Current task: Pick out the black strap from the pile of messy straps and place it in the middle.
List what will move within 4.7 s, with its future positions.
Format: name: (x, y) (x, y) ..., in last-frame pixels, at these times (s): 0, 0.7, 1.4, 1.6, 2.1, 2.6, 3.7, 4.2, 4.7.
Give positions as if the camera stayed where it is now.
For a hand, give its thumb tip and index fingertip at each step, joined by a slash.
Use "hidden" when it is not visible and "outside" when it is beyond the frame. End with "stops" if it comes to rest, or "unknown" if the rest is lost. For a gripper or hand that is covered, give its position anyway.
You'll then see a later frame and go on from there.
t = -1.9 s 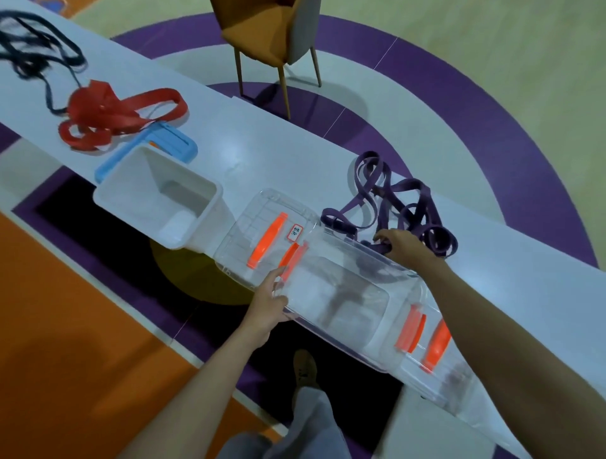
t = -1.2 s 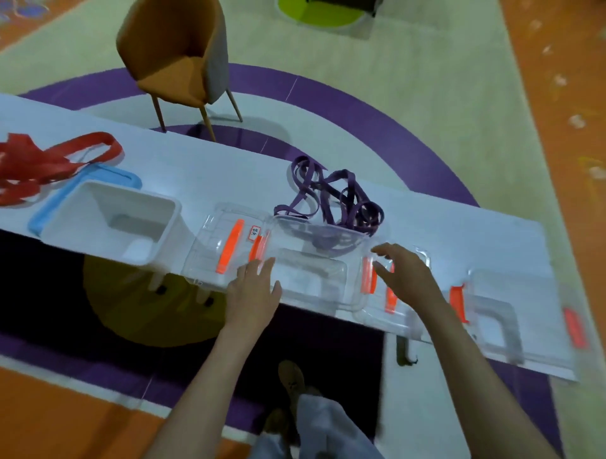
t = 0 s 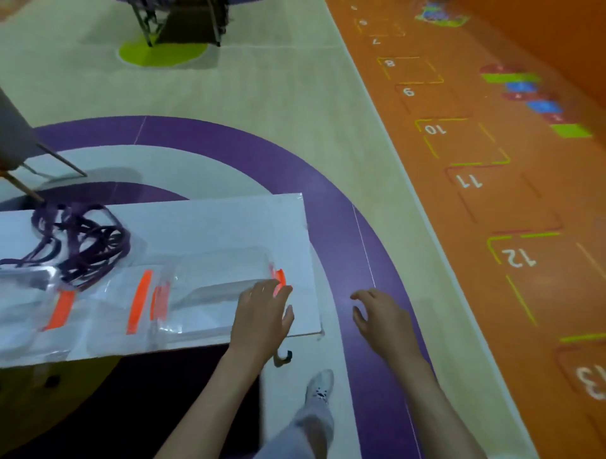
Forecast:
left hand: (284, 314)/(285, 296) (317, 174)/(313, 164) (234, 159)/(226, 158) (204, 152)/(198, 159) (110, 156)/(103, 165) (0, 185)/outside outside unknown
right hand: (357, 312)/(354, 302) (354, 151)/(348, 149) (239, 131)/(234, 134) (202, 133)/(195, 139) (92, 139)/(86, 145) outside outside outside outside

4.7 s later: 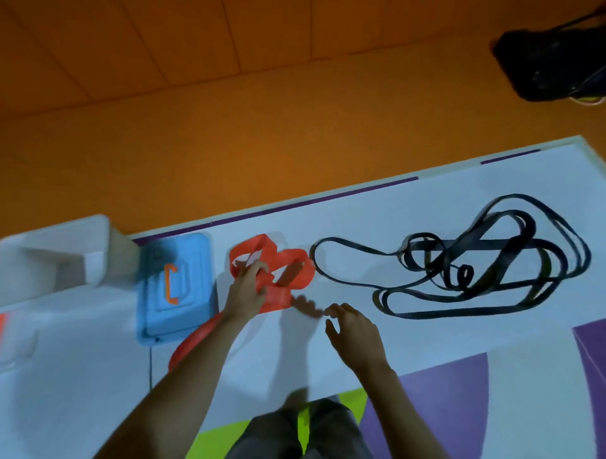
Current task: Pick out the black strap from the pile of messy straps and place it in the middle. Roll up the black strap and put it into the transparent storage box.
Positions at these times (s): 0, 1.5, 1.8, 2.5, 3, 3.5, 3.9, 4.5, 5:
red strap: (265, 282) (40, 374) (91, 368) (127, 386) (124, 395) (77, 381) stops
left hand: (267, 283)/(268, 271) outside outside outside/(35, 404) (14, 456)/(22, 416) (70, 424)/(85, 395) (240, 429)/(243, 397) (420, 334)/(423, 298) (448, 315)/(471, 267)
right hand: (329, 317)/(325, 308) (23, 379)/outside (29, 398)/(25, 381) (99, 393)/(91, 365) (83, 407)/(85, 378) (137, 400)/(137, 373) (301, 422)/(297, 402) (470, 355)/(471, 331) (508, 317)/(507, 267)

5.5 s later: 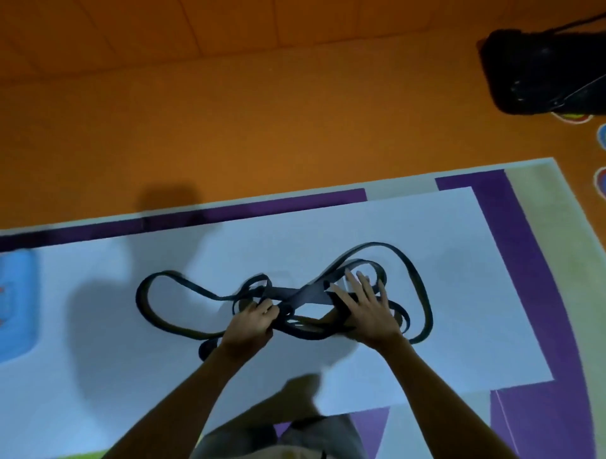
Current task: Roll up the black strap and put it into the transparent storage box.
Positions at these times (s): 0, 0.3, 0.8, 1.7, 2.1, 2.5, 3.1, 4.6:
black strap: (303, 303) (297, 305) (298, 320) (42, 401) outside outside outside outside
left hand: (260, 338)/(269, 323) (260, 349)/(268, 320) (267, 343)/(269, 324) outside outside outside unknown
right hand: (336, 339)/(335, 283) (336, 307)/(319, 272) (330, 315)/(329, 307) outside outside outside outside outside

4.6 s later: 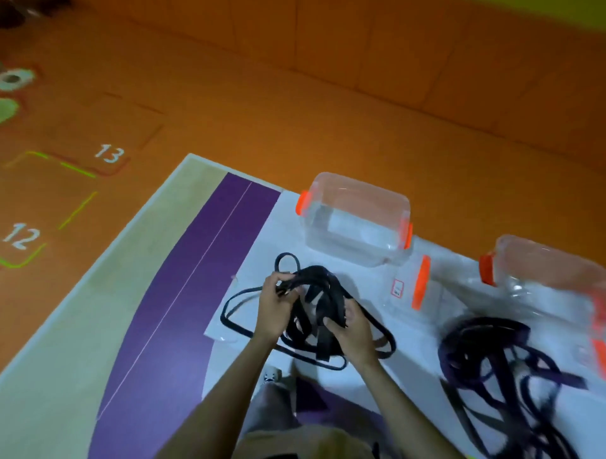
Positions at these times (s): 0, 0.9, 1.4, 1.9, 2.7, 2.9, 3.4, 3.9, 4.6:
black strap: (312, 312) (308, 313) (313, 313) (300, 299) (314, 303) (310, 302) (308, 303) (320, 292) (340, 294)
left hand: (296, 290)/(295, 282) (255, 305)/(248, 285) (266, 280)/(258, 282) (300, 224)/(304, 219) (293, 265)/(287, 279) (282, 252)/(260, 259) (250, 268)/(245, 264) (266, 210)/(269, 207) (270, 140)/(281, 126)
right hand: (324, 320)/(330, 302) (360, 336)/(359, 327) (359, 317)/(360, 303) (294, 237)/(300, 206) (377, 213)/(376, 205) (397, 222)/(399, 214) (405, 224)/(408, 215) (429, 239)/(426, 236) (416, 229)/(409, 228)

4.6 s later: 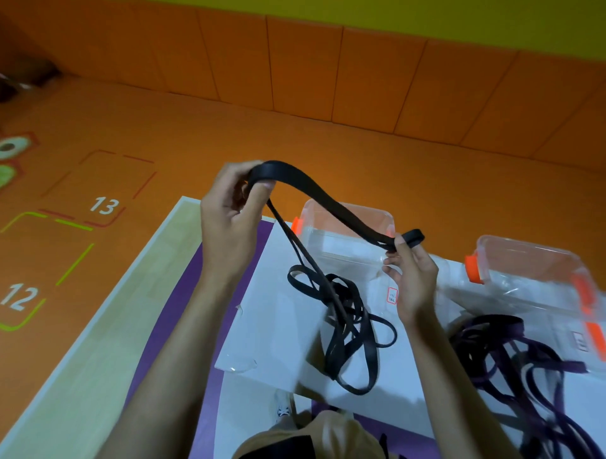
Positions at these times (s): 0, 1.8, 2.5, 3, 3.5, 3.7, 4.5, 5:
black strap: (341, 303) hidden hidden (356, 318) (329, 293) (329, 294) (332, 309) (316, 313)

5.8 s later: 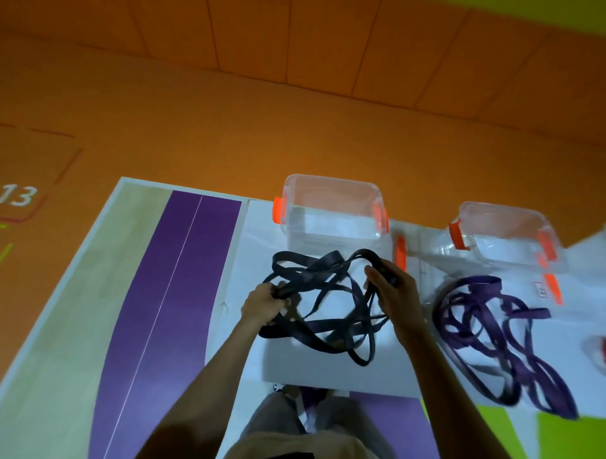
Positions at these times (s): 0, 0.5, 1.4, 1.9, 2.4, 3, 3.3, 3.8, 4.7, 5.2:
black strap: (327, 303) (324, 296) (324, 290) (344, 277) (325, 298) (319, 309) (316, 307) (317, 309) (284, 312) (295, 309)
left hand: (288, 302)/(281, 300) (276, 324)/(261, 309) (264, 331)/(241, 318) (311, 319)/(321, 305) (334, 275)/(322, 227) (353, 279)/(353, 256) (358, 271)/(347, 258) (353, 271)/(349, 259) (347, 274)/(343, 258) (354, 268)/(353, 252)
right hand: (367, 269)/(363, 266) (380, 253)/(375, 251) (380, 236)/(374, 253) (392, 220)/(384, 238) (336, 255)/(328, 259) (356, 255)/(351, 248) (355, 250)/(356, 246) (354, 252)/(364, 249) (352, 262)/(337, 267) (365, 270)/(364, 262)

